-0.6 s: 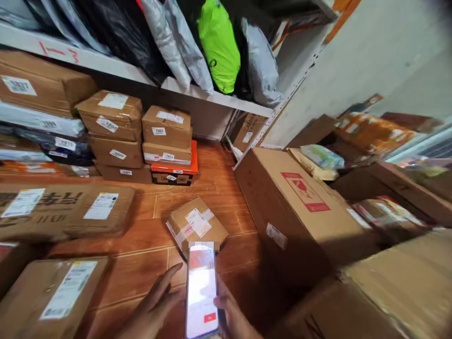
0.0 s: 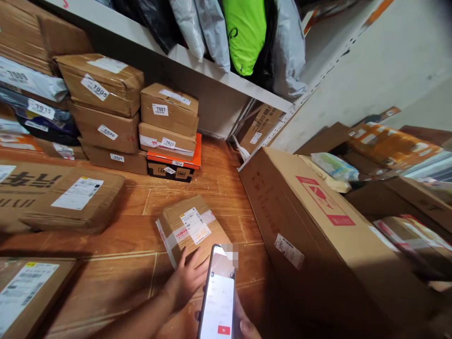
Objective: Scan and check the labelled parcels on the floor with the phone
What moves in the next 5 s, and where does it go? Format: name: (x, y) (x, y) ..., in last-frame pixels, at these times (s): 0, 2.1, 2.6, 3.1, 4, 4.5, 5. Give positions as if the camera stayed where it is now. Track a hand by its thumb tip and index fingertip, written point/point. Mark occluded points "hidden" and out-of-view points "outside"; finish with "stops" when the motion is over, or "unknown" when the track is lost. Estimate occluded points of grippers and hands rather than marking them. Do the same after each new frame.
smartphone: (218, 297) (177, 246) (175, 267) (173, 289) (138, 321) (56, 314) (84, 259)
cardboard box with white and pink tape: (192, 233) (179, 218) stops
small brown parcel with white label: (76, 200) (76, 200) (76, 200) (70, 202) (88, 219) stops
right hand: (244, 324)/(220, 285) (179, 263)/(185, 230) unknown

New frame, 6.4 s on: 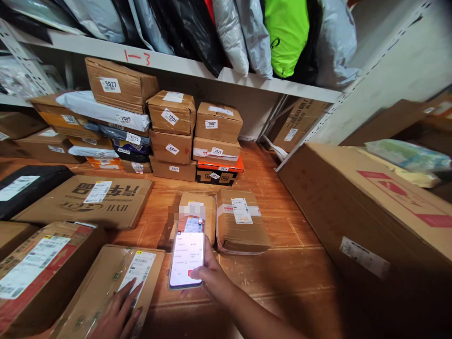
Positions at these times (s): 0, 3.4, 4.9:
smartphone: (188, 252) (117, 258) (91, 202)
left hand: (133, 309)/(139, 285) (85, 210)/(82, 212) (76, 215)/(80, 214)
right hand: (190, 277)/(191, 234) (110, 257)/(137, 243) (74, 215)/(102, 195)

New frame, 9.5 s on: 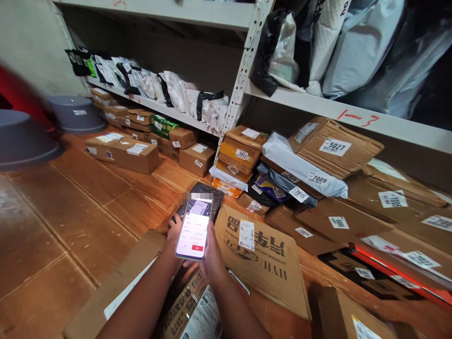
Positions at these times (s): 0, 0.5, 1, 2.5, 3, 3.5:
smartphone: hidden (195, 233) (202, 258) (196, 225) (196, 225) (202, 244)

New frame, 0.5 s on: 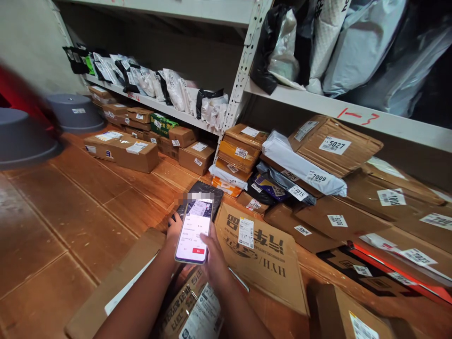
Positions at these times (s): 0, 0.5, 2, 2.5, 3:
smartphone: (195, 231) (202, 256) (196, 223) (196, 223) (202, 242)
right hand: (199, 233)/(204, 216) (191, 285)/(209, 240) (204, 217)/(203, 213) (205, 216)/(203, 211) (213, 236)/(211, 227)

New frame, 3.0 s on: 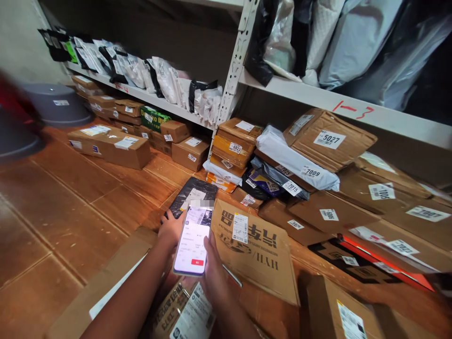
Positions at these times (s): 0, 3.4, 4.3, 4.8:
smartphone: (194, 240) outside outside outside
black plastic mailer parcel: (192, 200) (220, 267) (219, 258) (197, 219)
left hand: (186, 224)/(181, 213) outside/(143, 320) outside/(150, 307) (170, 244)/(165, 240)
right hand: (205, 235)/(204, 225) (291, 309)/(286, 276) (300, 336)/(280, 282) outside

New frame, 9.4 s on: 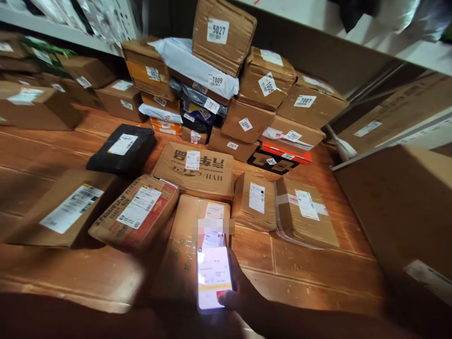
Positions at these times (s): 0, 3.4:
smartphone: (213, 270) (115, 254)
right hand: (217, 305)/(214, 252) (96, 293)/(140, 235)

